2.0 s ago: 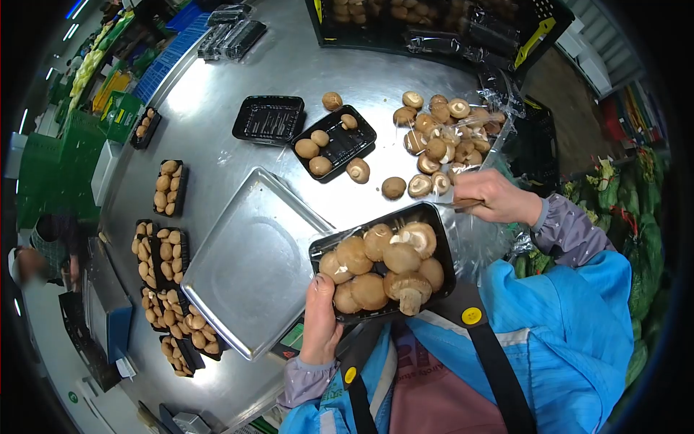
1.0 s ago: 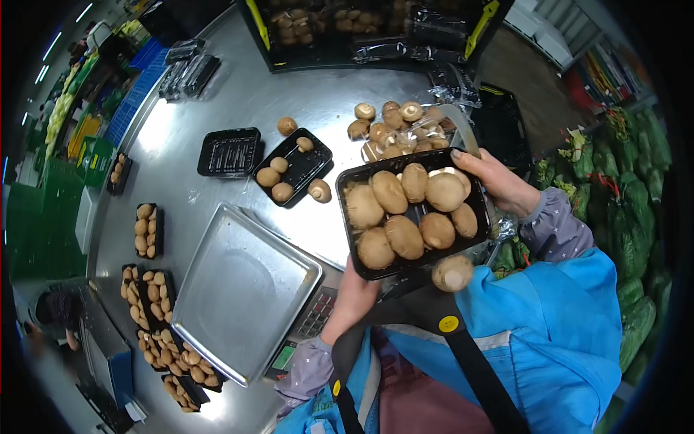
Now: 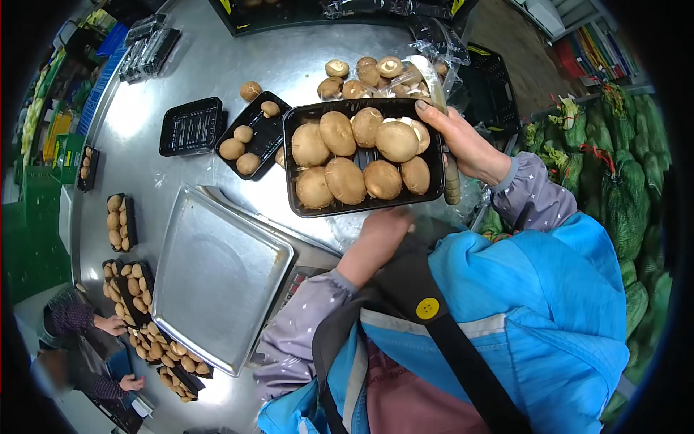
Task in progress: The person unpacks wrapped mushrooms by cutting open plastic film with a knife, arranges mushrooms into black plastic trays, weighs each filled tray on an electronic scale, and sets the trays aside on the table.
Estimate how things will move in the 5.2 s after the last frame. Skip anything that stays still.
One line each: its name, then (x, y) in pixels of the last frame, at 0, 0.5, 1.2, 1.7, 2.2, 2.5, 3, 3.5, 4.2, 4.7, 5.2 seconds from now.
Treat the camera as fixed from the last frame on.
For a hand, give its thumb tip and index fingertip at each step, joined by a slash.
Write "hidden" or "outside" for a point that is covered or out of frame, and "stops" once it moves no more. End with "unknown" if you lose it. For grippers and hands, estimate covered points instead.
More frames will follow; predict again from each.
black tray of mushrooms: (363, 156) (363, 152) (302, 229) (230, 282) (217, 291) stops
knife: (440, 114) (438, 108) (351, 167) (239, 201) hidden hidden hidden hidden (230, 173) (233, 160) (235, 151)
clear plastic film: (352, 228) (338, 221) stops
brown mushroom: (406, 225) (366, 234) (284, 252) (214, 295) stops
brown mushroom: (231, 149) (231, 149) (231, 149) (231, 149) (230, 150) (232, 156) (232, 155) (174, 296) (205, 327) stops
left hand: (400, 228)/(409, 216) (404, 223)/(408, 211) (281, 250)/(250, 236) (197, 321)/(190, 306) (198, 331)/(184, 324) (200, 338)/(183, 331) (210, 345)/(192, 340) (214, 348)/(197, 342) (205, 357)/(191, 351) (207, 356)/(192, 351) (212, 349)/(195, 343)
right hand: (418, 101)/(407, 111) (415, 100)/(405, 108) (329, 178)/(334, 195) (215, 212)/(231, 206) (229, 159)/(234, 139) (236, 165)/(234, 144) (233, 160)/(233, 143) (177, 298)/(156, 301) (227, 197)/(225, 194) (271, 160)/(267, 154) (244, 175)/(248, 153)

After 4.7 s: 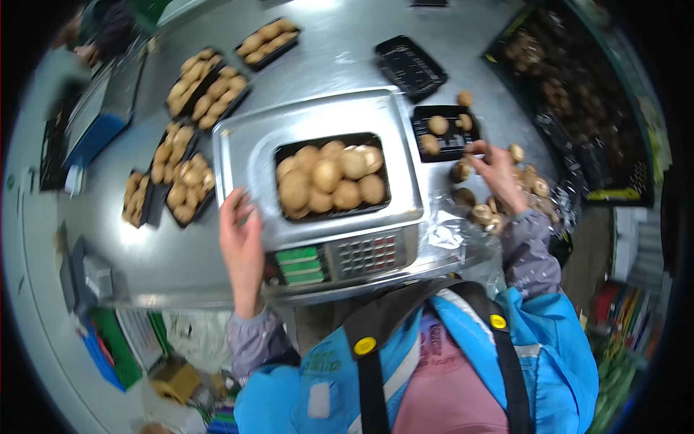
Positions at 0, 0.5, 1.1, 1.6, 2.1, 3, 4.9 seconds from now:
black tray of mushrooms: (332, 177) (332, 177) (332, 177) (332, 177) (332, 177) (294, 165) (138, 200)
knife: (454, 127) (440, 120) (400, 169) (395, 174) (437, 157) (390, 164) hidden
brown mushroom: (429, 144) (433, 138) (377, 174) (371, 173) (370, 173) (370, 173) hidden
left hand: (255, 211)/(239, 189) (265, 210)/(251, 187) (280, 211)/(264, 186) (277, 214)/(260, 190) (256, 215)/(240, 193) (250, 210)/(238, 178) unknown
right hand: (469, 157)/(467, 150) (431, 138)/(441, 130) (388, 195)/(392, 160) (390, 192)/(388, 155) (410, 175)/(408, 153) (370, 185)/(369, 157) unknown

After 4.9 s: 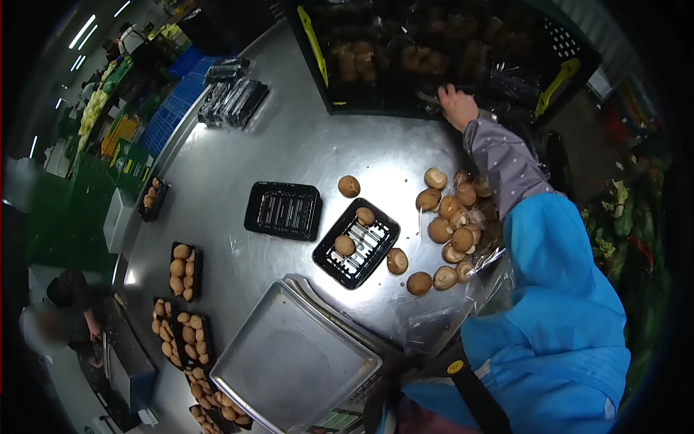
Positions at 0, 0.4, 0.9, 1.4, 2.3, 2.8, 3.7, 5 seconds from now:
knife: hidden (477, 131) (460, 281) (410, 364) (385, 379) (396, 373) hidden (495, 292)
black tray of mushrooms: hidden (418, 107) (364, 317) (384, 338) (387, 339) (410, 345) (400, 364) (429, 355)
clear plastic film: hidden (419, 104) (360, 307) (374, 326) (383, 337) (404, 333) (459, 336) (503, 342)

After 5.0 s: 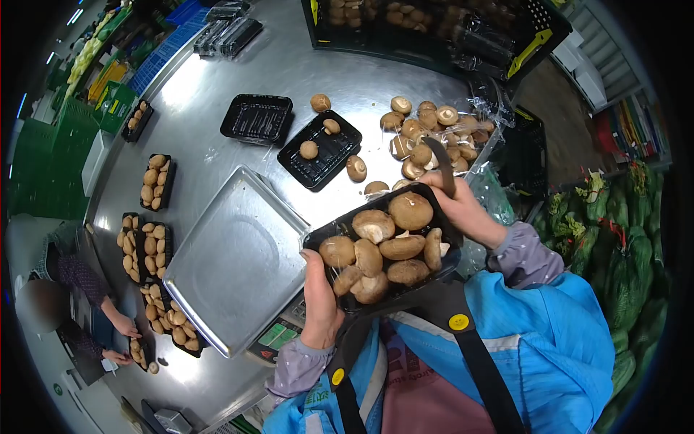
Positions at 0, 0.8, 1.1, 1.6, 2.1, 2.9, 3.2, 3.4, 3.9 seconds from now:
knife: (446, 174) (521, 137) (469, 138) (341, 125) (298, 157) (232, 311) (202, 251) (194, 275) (201, 207)
black tray of mushrooms: (382, 250) (451, 149) (394, 185) (234, 272) (227, 277) stops
clear plastic film: (461, 250) (381, 232) (386, 241) stops
brown mushroom: (309, 150) (309, 150) (309, 150) (309, 150) (303, 150) (273, 305) (205, 312) (207, 280) (226, 271)
small brown mushroom: (331, 126) (331, 126) (331, 126) (331, 126) (306, 133) (281, 325) (230, 255) hidden hidden
left hand: (307, 245)/(343, 235) (361, 217)/(351, 203) (324, 232)/(315, 202) (200, 308)/(213, 292) (198, 330)/(194, 324) (259, 339)/(223, 322) (197, 336)/(181, 331) (197, 309)/(181, 309) (184, 331)/(180, 325)
right hand: (420, 191)/(410, 191) (509, 128)/(492, 133) (451, 137)/(433, 138) (344, 146)/(338, 133) (303, 164)/(286, 149) (241, 333)/(218, 311) (211, 273)/(193, 257) (206, 264)/(181, 258) (201, 222)/(197, 219)

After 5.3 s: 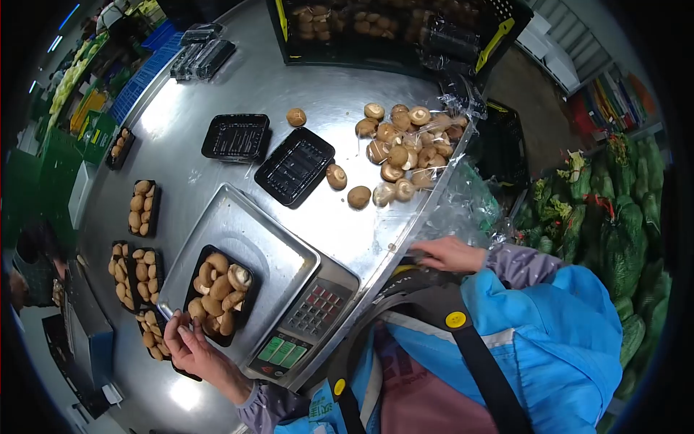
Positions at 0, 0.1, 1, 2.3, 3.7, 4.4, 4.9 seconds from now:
knife: hidden hidden hidden (365, 110) (379, 224) (396, 208) (399, 300)
black tray of mushrooms: hidden hidden hidden (295, 158) (362, 232) (380, 246) (378, 247)
clear plastic film: hidden hidden hidden (295, 161) (363, 231) (377, 230) (375, 252)
left hand: (178, 329)/(176, 318) (180, 322)/(178, 310) (199, 291)/(197, 286) (335, 207)/(344, 204) (365, 265)/(338, 238) (369, 274)/(349, 251) (331, 251)/(363, 241)
right hand: (422, 264)/(415, 249) (450, 257)/(447, 244) (430, 72)/(427, 59) (357, 136)/(354, 108) (410, 201)/(403, 193) (408, 213)/(398, 198) (407, 267)/(404, 264)

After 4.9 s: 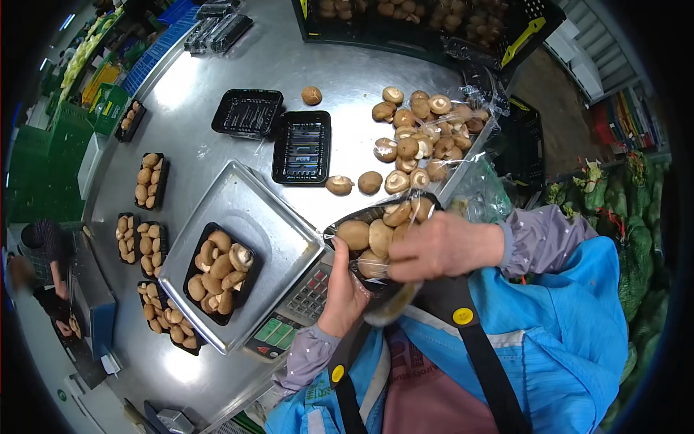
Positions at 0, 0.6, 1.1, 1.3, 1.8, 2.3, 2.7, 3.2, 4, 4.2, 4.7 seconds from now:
knife: (401, 298) (423, 197) (431, 131) (406, 88) (340, 125) (295, 155) (291, 149) (280, 118) (207, 213) (232, 197) (230, 237)
black tray of mushrooms: (385, 239) (407, 235) (388, 187) (365, 139) (298, 147) (286, 156) stops
clear plastic film: (382, 244) (465, 193) (352, 244) (398, 217) (429, 183) hidden hidden hidden hidden hidden hidden
brown mushroom: hidden hidden hidden hidden hidden hidden (297, 135) (275, 131) (213, 271) stops
left hand: (336, 238)/(371, 231) (338, 237)/(368, 232) (323, 224)/(348, 214) (360, 221)/(358, 212) (433, 225)/(417, 192) (389, 243)/(390, 218) (373, 264)/(373, 237) (353, 292)/(351, 264) (272, 350)/(273, 329) (199, 373)/(202, 363) (217, 318)/(200, 303)
right hand: (412, 265)/(410, 261) (461, 178)/(469, 172) (423, 144)/(417, 148) (393, 98)/(393, 109) (304, 115)/(310, 111) (298, 158)/(294, 149) (299, 161)/(291, 148) (270, 144)/(265, 132) (219, 243)/(210, 239) (236, 228)/(231, 225) (232, 259)/(241, 242)

